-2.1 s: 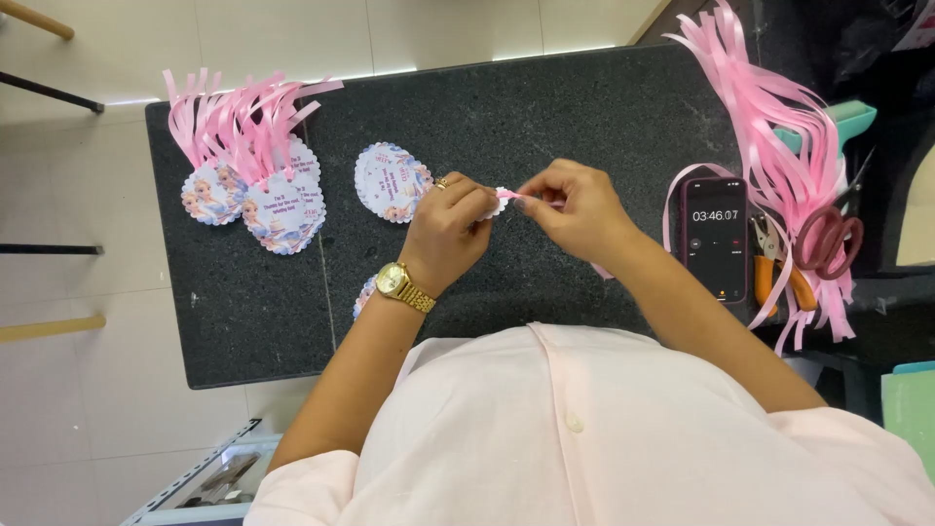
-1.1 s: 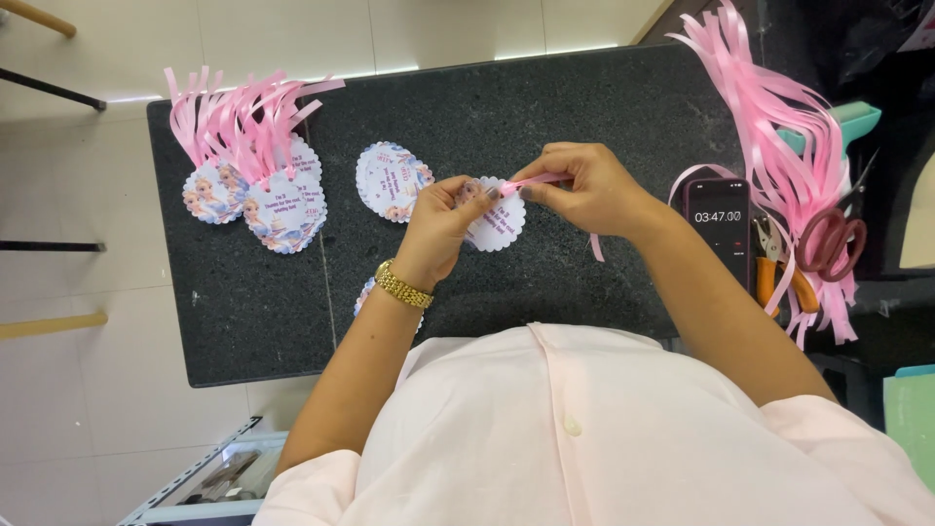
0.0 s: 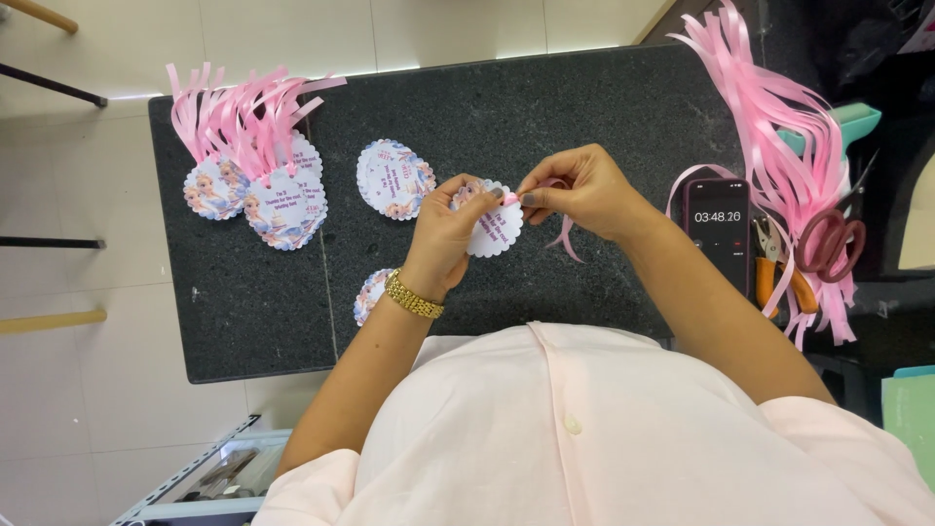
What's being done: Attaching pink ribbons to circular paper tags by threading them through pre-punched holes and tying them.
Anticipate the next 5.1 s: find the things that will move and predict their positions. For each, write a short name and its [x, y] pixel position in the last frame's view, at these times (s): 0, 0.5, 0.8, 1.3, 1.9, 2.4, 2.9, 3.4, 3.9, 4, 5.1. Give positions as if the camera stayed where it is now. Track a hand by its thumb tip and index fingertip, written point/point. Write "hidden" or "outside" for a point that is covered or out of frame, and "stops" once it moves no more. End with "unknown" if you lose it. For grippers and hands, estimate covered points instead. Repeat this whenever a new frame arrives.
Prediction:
round scalloped paper tag: [486, 219] [480, 218] [484, 221] [480, 202] [482, 198] [482, 197] [481, 200] [485, 199] [485, 193] [486, 196] [492, 219]
pink satin ribbon: [549, 199] [519, 199] [516, 193] [545, 212] [510, 203] [538, 233] [532, 203] [527, 208] [529, 200] [534, 199] [517, 181]
left hand: [505, 196]/[497, 196] [505, 202]/[490, 198] [512, 202]/[497, 200] [490, 207]/[499, 217] [504, 208]/[505, 217] [494, 204]/[497, 215] [487, 206]/[495, 216] [496, 206]/[502, 218] [490, 199]/[498, 213] [488, 198]/[498, 211] [509, 210]/[503, 184]
right hand: [519, 203]/[516, 192] [527, 194]/[518, 201] [527, 188]/[523, 196] [545, 173]/[528, 179] [511, 200]/[519, 210] [519, 196]/[511, 196] [522, 209]/[504, 188] [520, 205]/[525, 206] [516, 202]/[516, 202] [519, 205]/[518, 199] [535, 171]/[526, 180]

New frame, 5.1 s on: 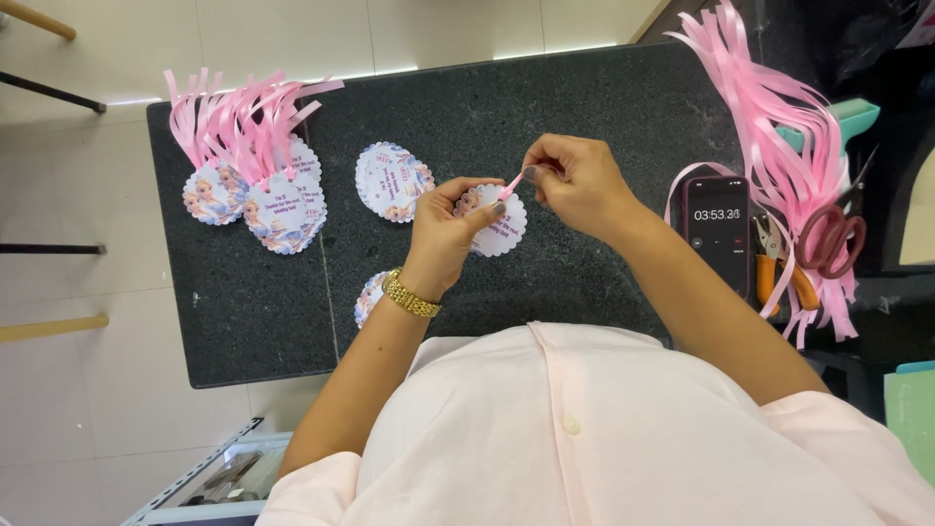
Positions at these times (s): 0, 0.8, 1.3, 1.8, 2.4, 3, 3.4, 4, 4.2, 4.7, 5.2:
round scalloped paper tag: [491, 219] [398, 220] [290, 196] [284, 214] stops
pink satin ribbon: [516, 181] [448, 141] [292, 118] [290, 125] stops
pink satin ribbon: hidden hidden hidden [796, 142] [558, 172] [538, 110] [561, 73] [542, 60] [543, 59] [543, 104] [558, 121]
left hand: [509, 210]/[502, 184] [398, 214]/[404, 151] [306, 187]/[283, 167] [417, 180]/[410, 163] [585, 177]/[593, 85] [514, 118]/[528, 127] [506, 113]/[481, 64] [551, 94]/[557, 82] [545, 95]/[557, 96] [544, 133]/[557, 147] [548, 149]/[567, 164]
right hand: [533, 171]/[525, 180] [619, 113]/[603, 114] [750, 139]/[748, 151] [783, 132]/[815, 138] [612, 135]/[588, 137] [578, 109]/[574, 131] [574, 66]/[553, 56] [558, 19]/[528, 36] [565, 5]/[536, 15] [550, 55]/[538, 52] [574, 33]/[568, 26]

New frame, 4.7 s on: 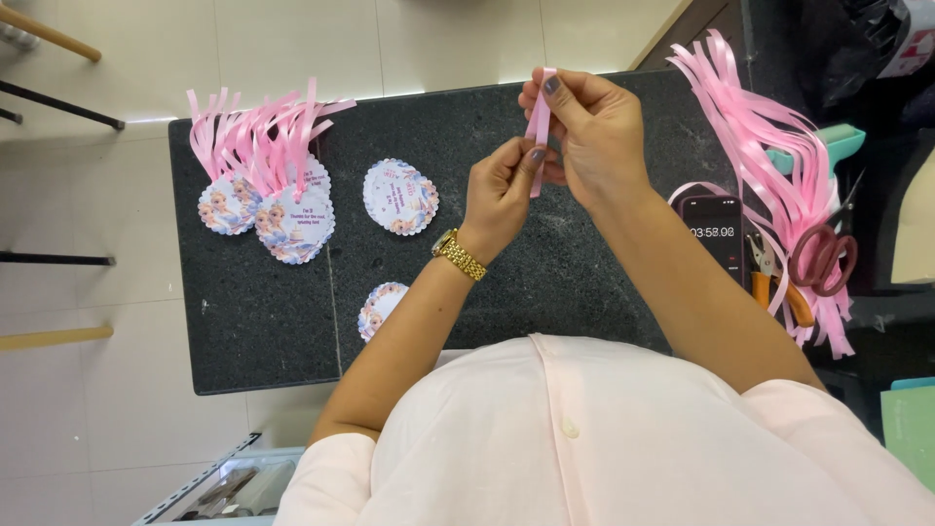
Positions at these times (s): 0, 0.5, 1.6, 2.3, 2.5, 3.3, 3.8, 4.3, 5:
pink satin ribbon: [539, 124] [553, 140] [528, 238] [528, 263] [546, 258] [531, 235] [504, 232] [544, 253] [532, 251]
round scalloped paper tag: [396, 196] [396, 196] [396, 196] [396, 196] [392, 191] [469, 226] [498, 237] [505, 229] [510, 238]
left hand: [540, 151]/[553, 164] [545, 165]/[562, 180] [519, 213]/[518, 203] [494, 241]/[490, 248] [416, 209]/[386, 185] [450, 235]/[468, 228] [489, 232]/[496, 234] [491, 238]/[484, 202] [499, 242]/[503, 222]
right hand: [545, 79]/[534, 77] [568, 60]/[563, 54] [513, 209]/[536, 195] [501, 242]/[497, 239] [516, 231]/[512, 228] [514, 220]/[508, 221] [509, 229]/[504, 230] stops

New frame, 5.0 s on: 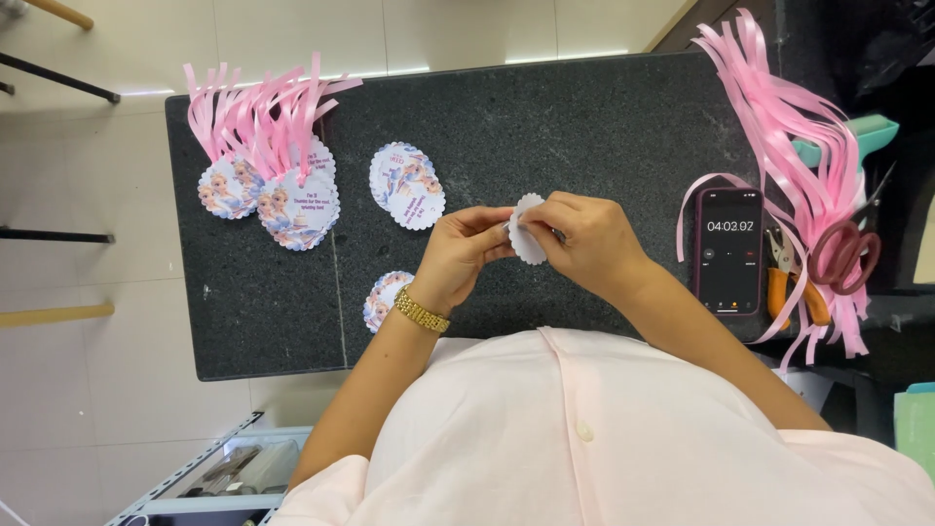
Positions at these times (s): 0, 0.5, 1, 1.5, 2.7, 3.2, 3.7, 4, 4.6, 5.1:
pink satin ribbon: [547, 242] [538, 240] [557, 235] [530, 218] [514, 214] [531, 227] [512, 220] [537, 247] [535, 231] [535, 229]
round scalloped paper tag: [529, 229] [522, 217] [526, 201] [519, 191] [509, 195] [502, 212] [499, 208] [500, 213] [519, 251] [512, 257]
left hand: [512, 231]/[517, 211] [521, 226]/[528, 210] [503, 203]/[521, 201] [520, 207]/[497, 199] [513, 211]/[511, 205] [521, 220]/[532, 194] [494, 219]/[493, 221] [511, 222]/[503, 231] [522, 236]/[535, 231] [524, 229]/[525, 219]

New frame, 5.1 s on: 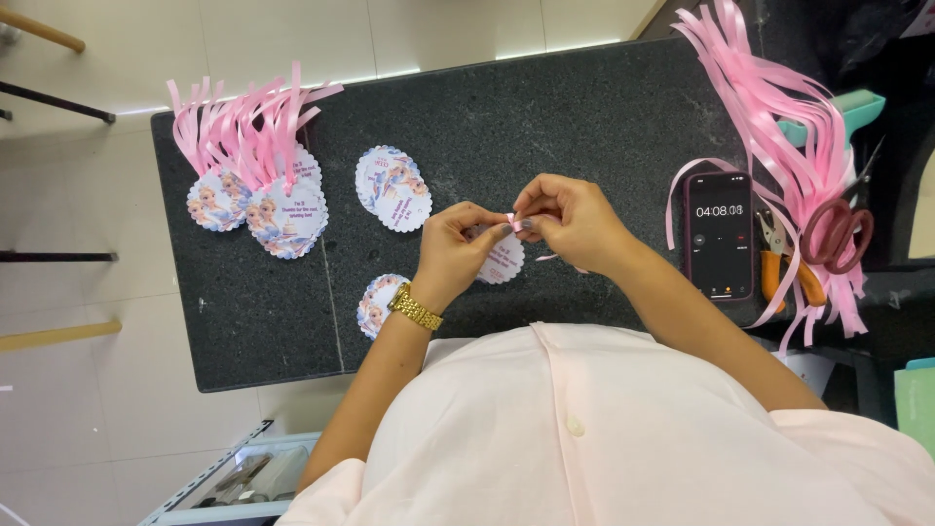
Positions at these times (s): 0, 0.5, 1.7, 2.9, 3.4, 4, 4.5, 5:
pink satin ribbon: [520, 225] [525, 218] [510, 223] [507, 222] [512, 227] [512, 206] [516, 207] [504, 211]
round scalloped paper tag: [497, 254] [490, 259] [506, 265] [511, 265] [494, 252] [489, 239] [467, 215] [464, 190]
left hand: [509, 226]/[509, 215] [494, 226]/[507, 225] [493, 226]/[494, 230] [499, 220]/[501, 223] [505, 231]/[503, 215] [499, 217]/[501, 203] [470, 212]/[478, 208] [492, 210]/[498, 213]
right hand: [524, 224]/[516, 212] [525, 223]/[517, 215] [524, 213]/[521, 205] [516, 225]/[506, 221] [532, 220]/[536, 228] [517, 235]/[524, 191] [544, 204]/[548, 231] [526, 202]/[518, 200]

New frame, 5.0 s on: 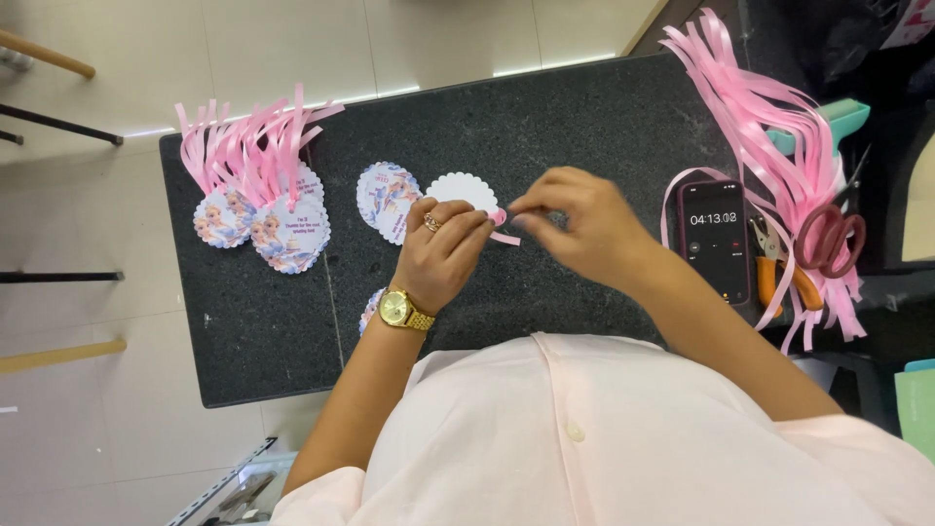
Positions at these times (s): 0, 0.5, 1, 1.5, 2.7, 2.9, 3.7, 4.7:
pink satin ribbon: [501, 222] [509, 225] [508, 208] [500, 196] [512, 237] [532, 186] [551, 229] [522, 212]
round scalloped paper tag: [462, 203] [474, 202] [478, 218] [469, 213] [461, 207] [470, 212] [486, 239] [480, 244]
left hand: [489, 222]/[495, 225] [501, 212]/[501, 214] [490, 206]/[498, 213] [485, 204]/[487, 207] [475, 201]/[475, 201] [484, 211]/[486, 207] [504, 225]/[500, 213] [496, 225]/[494, 215]
right hand: [522, 213]/[514, 212] [510, 218]/[511, 222] [512, 196]/[506, 201] [486, 222]/[489, 196] [509, 232]/[506, 248] [543, 180]/[544, 196] [518, 216]/[502, 213] [514, 214]/[505, 219]

